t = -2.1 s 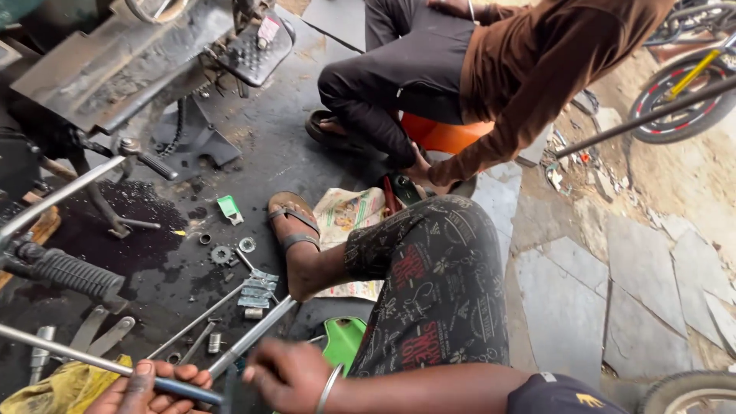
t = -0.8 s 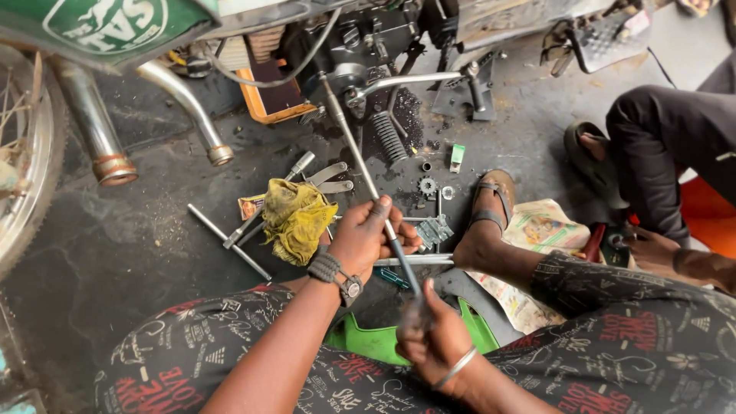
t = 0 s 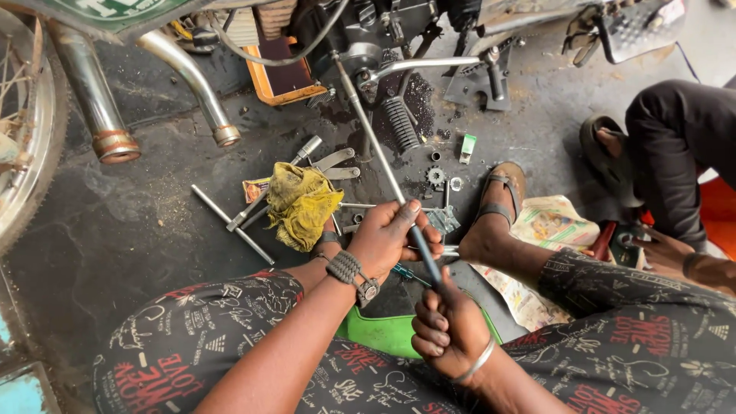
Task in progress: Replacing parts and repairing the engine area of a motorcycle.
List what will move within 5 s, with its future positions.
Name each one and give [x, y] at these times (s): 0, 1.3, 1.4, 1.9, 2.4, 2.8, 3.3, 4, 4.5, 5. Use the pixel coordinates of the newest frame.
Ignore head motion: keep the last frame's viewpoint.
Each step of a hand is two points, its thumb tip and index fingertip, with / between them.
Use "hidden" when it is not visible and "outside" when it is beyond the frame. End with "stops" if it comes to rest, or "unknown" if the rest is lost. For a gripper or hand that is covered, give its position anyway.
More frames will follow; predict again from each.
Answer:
long T-handle socket wrench with black grip: [392, 184] [389, 164] [389, 165] [389, 163] [385, 163] [386, 158] [387, 157] [383, 154] [360, 187] [360, 183]
left hand: [412, 203]/[420, 225] [415, 196]/[424, 218] [413, 196]/[423, 217] [415, 192]/[425, 214] [411, 191]/[422, 213] [414, 188]/[427, 210] [414, 185]/[426, 207] [402, 167]/[414, 183] [354, 159]/[355, 144] [357, 163]/[358, 145]
right hand: [449, 281]/[424, 302] [452, 272]/[432, 296] [449, 274]/[436, 293] [452, 272]/[445, 290] [448, 276]/[445, 277] [448, 276]/[445, 272] [451, 263]/[449, 280] [444, 247]/[413, 271] [381, 279]/[376, 269] [375, 278]/[384, 261]

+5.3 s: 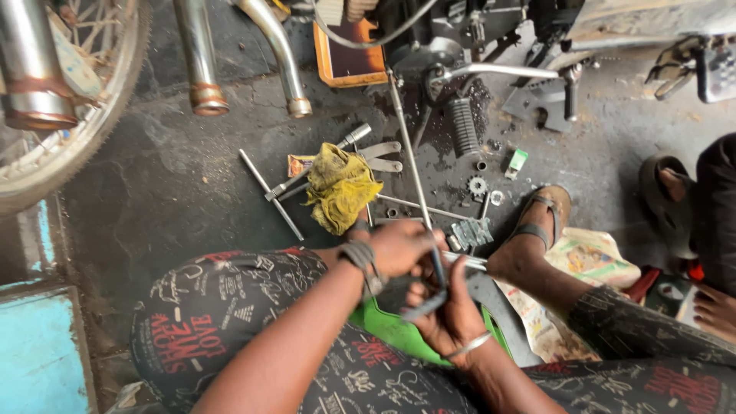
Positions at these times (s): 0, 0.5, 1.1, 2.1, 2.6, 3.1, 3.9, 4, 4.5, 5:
left hand: [439, 231]/[439, 245] [445, 211]/[445, 232] [444, 192]/[444, 216] [432, 173]/[436, 195] [427, 167]/[432, 188] [419, 170]/[423, 189] [416, 164]/[425, 181] [416, 165]/[425, 181] [437, 212]/[438, 235] [443, 200]/[444, 223]
right hand: [458, 264]/[423, 266] [439, 329]/[431, 292] [435, 337]/[438, 306] [436, 352]/[432, 310] [472, 318]/[496, 271] [420, 285]/[428, 255] [417, 276]/[430, 245] [419, 273]/[428, 249] [449, 272]/[445, 274] [433, 292]/[459, 264]

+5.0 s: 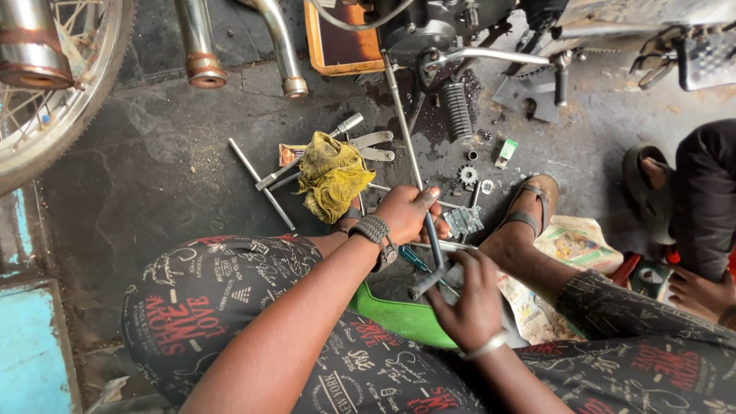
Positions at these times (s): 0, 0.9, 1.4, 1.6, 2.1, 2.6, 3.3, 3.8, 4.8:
long T-handle socket wrench with black grip: [414, 166] [409, 163] [415, 170] [412, 172] [418, 171] [412, 174] [411, 167] [416, 172] [428, 170]
left hand: [435, 190]/[437, 213] [459, 206]/[438, 189] [520, 267]/[505, 270] [514, 263]/[498, 264] [400, 135]/[393, 120] [401, 120]/[404, 102] [399, 155]/[395, 125] [397, 243]/[419, 201] [421, 133]/[417, 103]
right hand: [427, 281]/[453, 253] [413, 262]/[407, 252] [414, 254]/[402, 264] [418, 256]/[401, 260] [450, 253]/[427, 234] [415, 266]/[436, 226] [424, 269]/[438, 215] [436, 270]/[439, 242] [433, 282]/[455, 279]

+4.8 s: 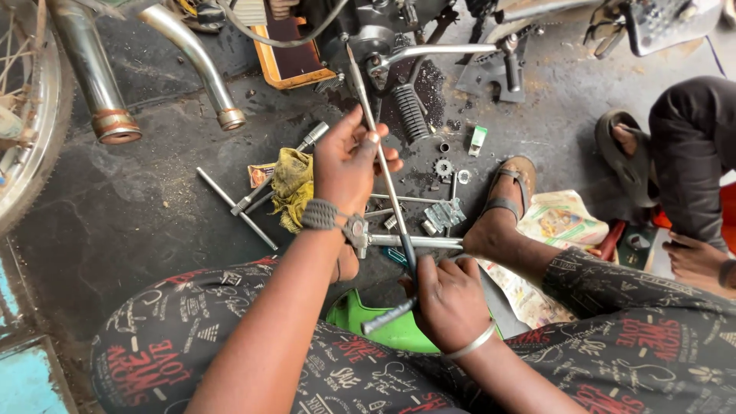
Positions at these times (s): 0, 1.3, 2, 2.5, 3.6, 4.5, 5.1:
long T-handle socket wrench with black grip: [385, 173] [384, 171] [386, 163] [389, 166] [372, 171] [369, 168] [373, 160]
left hand: [374, 137]/[368, 107] [370, 130]/[365, 99] [423, 263]/[395, 181] [519, 290]/[502, 232] [355, 119]/[349, 91] [358, 131]/[350, 93] [393, 270]/[383, 186]
right hand: [402, 283]/[423, 277] [405, 277]/[418, 266] [402, 276]/[416, 242] [404, 273]/[404, 257] [389, 276]/[401, 230] [393, 285]/[400, 225] [389, 268]/[405, 222]

